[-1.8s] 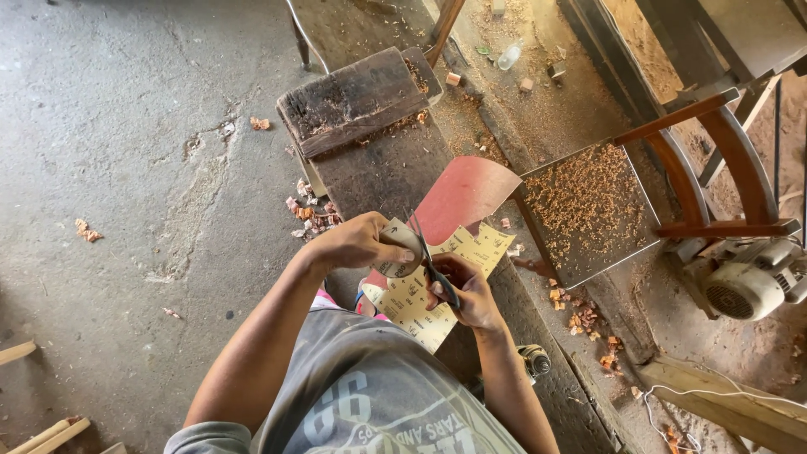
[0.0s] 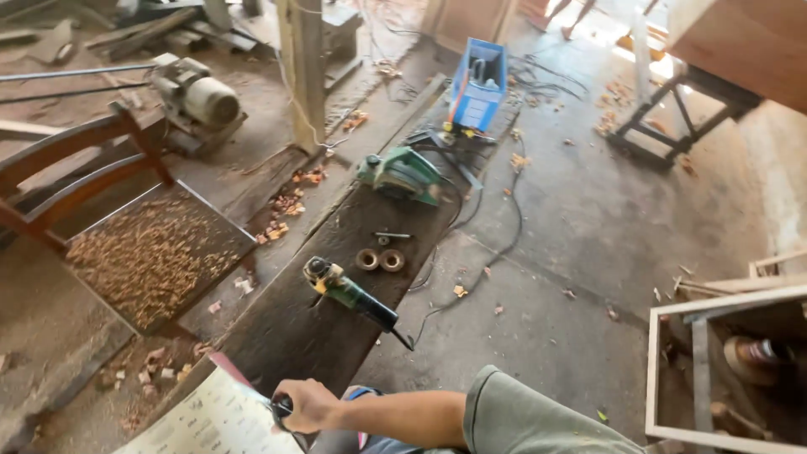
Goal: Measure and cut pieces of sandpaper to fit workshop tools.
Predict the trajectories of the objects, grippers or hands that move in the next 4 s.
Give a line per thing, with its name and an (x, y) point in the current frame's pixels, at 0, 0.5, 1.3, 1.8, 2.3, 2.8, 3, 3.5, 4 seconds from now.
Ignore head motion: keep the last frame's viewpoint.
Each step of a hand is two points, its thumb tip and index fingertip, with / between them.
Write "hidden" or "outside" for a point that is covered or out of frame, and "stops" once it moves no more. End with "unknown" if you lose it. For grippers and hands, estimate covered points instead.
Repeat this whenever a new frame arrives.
black-handled scissors: (274, 409) (329, 395) (404, 381) (405, 368) (407, 370) stops
round sandpaper disc: hidden hidden (345, 375) (363, 362) (372, 369) (373, 369) (373, 369) (377, 370) (379, 374)
right hand: (277, 427)/(279, 404) (344, 408)/(332, 399) (416, 395)/(393, 378) (411, 389)/(393, 377) (412, 388)/(394, 375) (413, 386)/(395, 372) (414, 386)/(396, 371) (417, 384)/(399, 373) (421, 388)/(402, 375)

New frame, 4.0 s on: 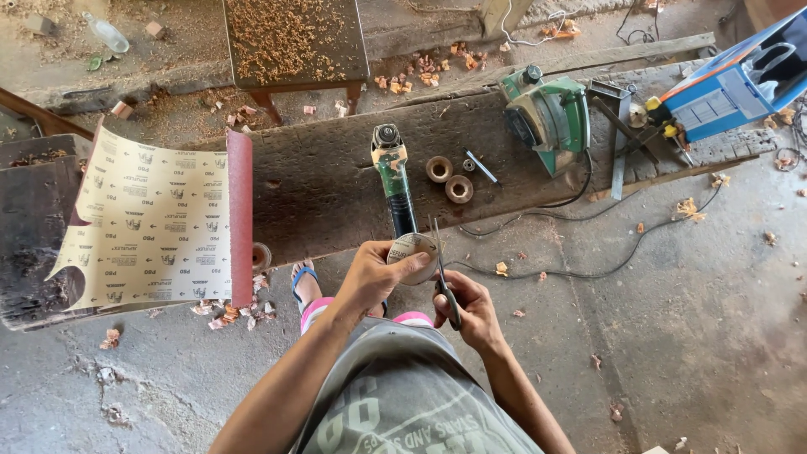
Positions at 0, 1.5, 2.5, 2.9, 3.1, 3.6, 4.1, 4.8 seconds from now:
black-handled scissors: (444, 277) (442, 292) (471, 260) (482, 255) (485, 254) (489, 257) (467, 288) (468, 264)
round sandpaper disc: (412, 259) (408, 277) (424, 273) (431, 267) (433, 274) (436, 267) (430, 284) (427, 283)
left hand: (423, 258)/(429, 255) (418, 284)/(423, 275) (421, 270)/(425, 281) (412, 257)/(419, 263) (411, 256)/(417, 273) (408, 254)/(411, 272) (430, 279)/(430, 282) (441, 285)/(426, 253)
right hand: (438, 298)/(431, 276) (440, 314)/(430, 293) (448, 290)/(449, 263) (456, 275)/(465, 251) (461, 280)/(464, 254) (460, 278)/(468, 252) (448, 295)/(460, 264) (445, 293)/(453, 264)

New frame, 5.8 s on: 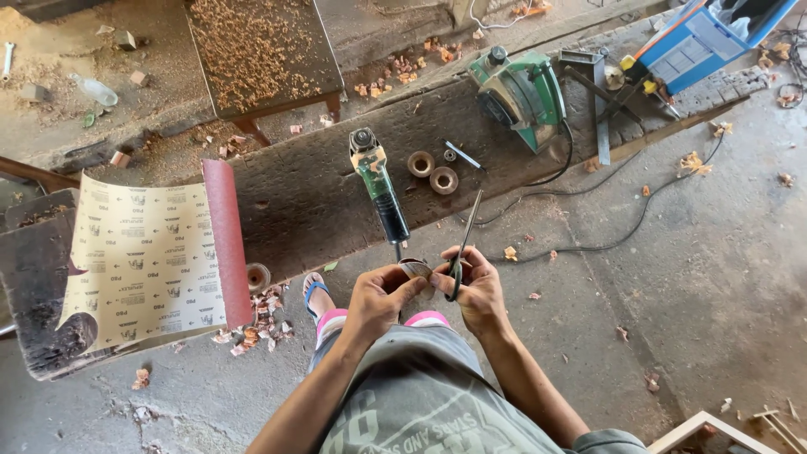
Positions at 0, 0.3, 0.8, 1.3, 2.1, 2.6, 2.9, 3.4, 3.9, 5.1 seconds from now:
black-handled scissors: (462, 251) (466, 249) (470, 249) (418, 278) (457, 241) (418, 279) stops
round sandpaper disc: (417, 276) (423, 270) (423, 268) (413, 288) (416, 262) (398, 238) stops
left hand: (422, 283)/(425, 283) (419, 281)/(422, 277) (419, 278)/(423, 277) (416, 300)/(414, 295) (402, 269)/(405, 267) (384, 241)/(391, 238) (389, 241)/(394, 242) stops
right hand: (435, 278)/(444, 255) (440, 274)/(450, 253) (441, 274)/(453, 253) (437, 294)/(430, 278) (448, 267)/(441, 235) (410, 298)/(404, 281) (406, 293)/(399, 278) stops

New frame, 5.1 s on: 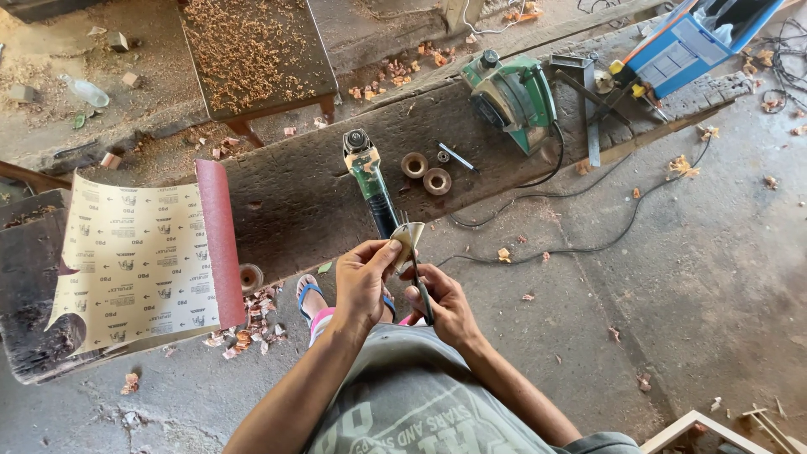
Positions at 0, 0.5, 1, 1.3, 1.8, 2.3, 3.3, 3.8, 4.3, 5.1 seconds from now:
black-handled scissors: (419, 277) (417, 285) (420, 305) (418, 305) (414, 311) (412, 314) (462, 251) (463, 236) (453, 247) (461, 252)
round sandpaper disc: (405, 242) (405, 241) (411, 273) (411, 276) (405, 281) (405, 284) (405, 240) (422, 247) (426, 242) (422, 253)
left hand: (394, 245)/(400, 244) (386, 243)/(391, 244) (399, 262)/(395, 265) (400, 265)/(394, 268) (394, 268)/(392, 270) (395, 271)/(393, 273) (392, 239)/(395, 242) (407, 249)/(412, 249) (412, 249)/(420, 251) (402, 256)/(406, 253)
right hand: (409, 290)/(401, 275) (415, 300)/(404, 289) (424, 323)/(414, 321) (422, 325)/(410, 320) (414, 329)/(408, 325) (417, 337)/(408, 329) (431, 282)/(440, 261) (431, 261)/(445, 236) (438, 252)/(452, 238) (436, 267)/(452, 246)

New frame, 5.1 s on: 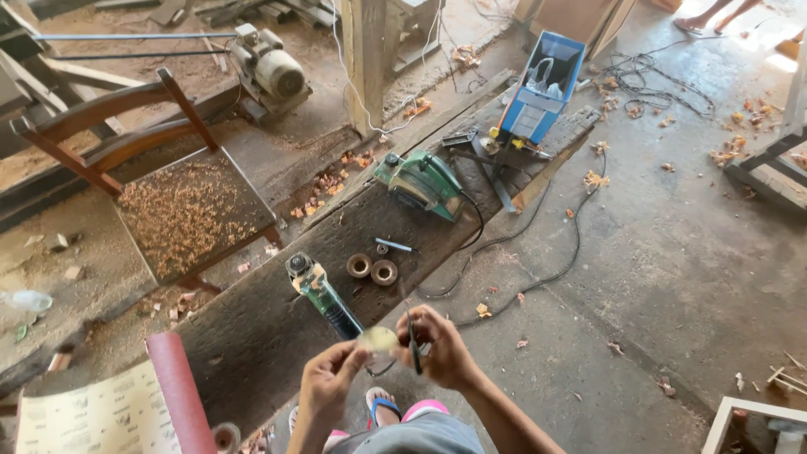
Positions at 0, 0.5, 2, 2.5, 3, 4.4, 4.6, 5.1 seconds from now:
black-handled scissors: (411, 330) (386, 369) (390, 375) (389, 374) (391, 370) (418, 367) (409, 306) (411, 339)
round sandpaper disc: (377, 343) (348, 321) (372, 326) (375, 331) (381, 338) (355, 320) (375, 324) (358, 308)
left hand: (360, 353)/(365, 348) (331, 324)/(340, 327) (359, 331)/(362, 346) (362, 337)/(365, 349) (368, 340)/(371, 352) (348, 332)/(349, 327) (367, 338)/(368, 334) (349, 314)/(348, 315)
right hand: (392, 353)/(402, 328) (402, 391)/(384, 380) (388, 393)/(374, 382) (385, 394)/(374, 381) (389, 387)/(376, 377) (409, 395)/(397, 369) (393, 335)/(394, 313) (406, 347)/(399, 327)

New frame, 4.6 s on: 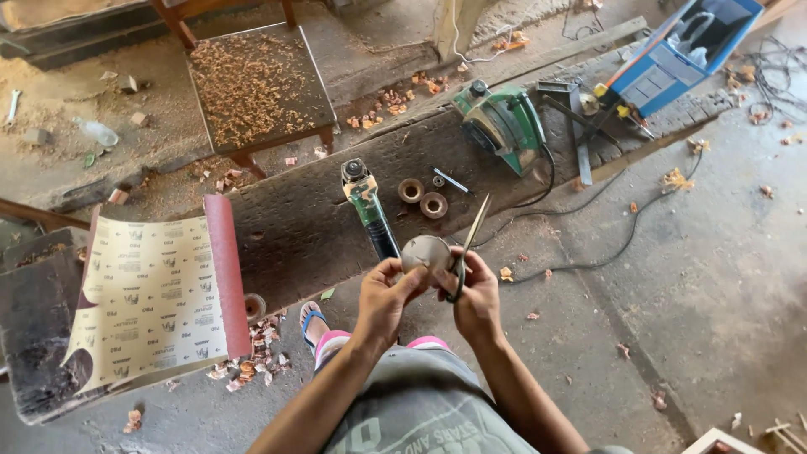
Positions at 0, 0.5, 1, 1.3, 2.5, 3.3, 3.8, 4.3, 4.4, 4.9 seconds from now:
black-handled scissors: (465, 251) (461, 283) (435, 298) (429, 299) (424, 297) (426, 297) (425, 298) (427, 296) (433, 290) (429, 317)
round sandpaper disc: (426, 259) (414, 239) (415, 238) (415, 242) (420, 269) (421, 269) (420, 269) (420, 269) (426, 270) (398, 264)
left hand: (416, 270)/(417, 266) (405, 242)/(401, 243) (405, 245)/(402, 246) (406, 245)/(407, 251) (412, 267)/(412, 279) (414, 269)/(412, 282) (414, 269)/(411, 283) (413, 275)/(413, 277) (411, 279)/(409, 278) (385, 258)/(388, 250)
right hand: (443, 274)/(446, 254) (455, 290)/(452, 268) (433, 315)/(420, 305) (421, 319)/(413, 304) (414, 314)/(405, 298) (419, 313)/(408, 303) (419, 313)/(408, 303) (419, 313)/(410, 302) (425, 307)/(414, 297) (441, 337)/(414, 324)

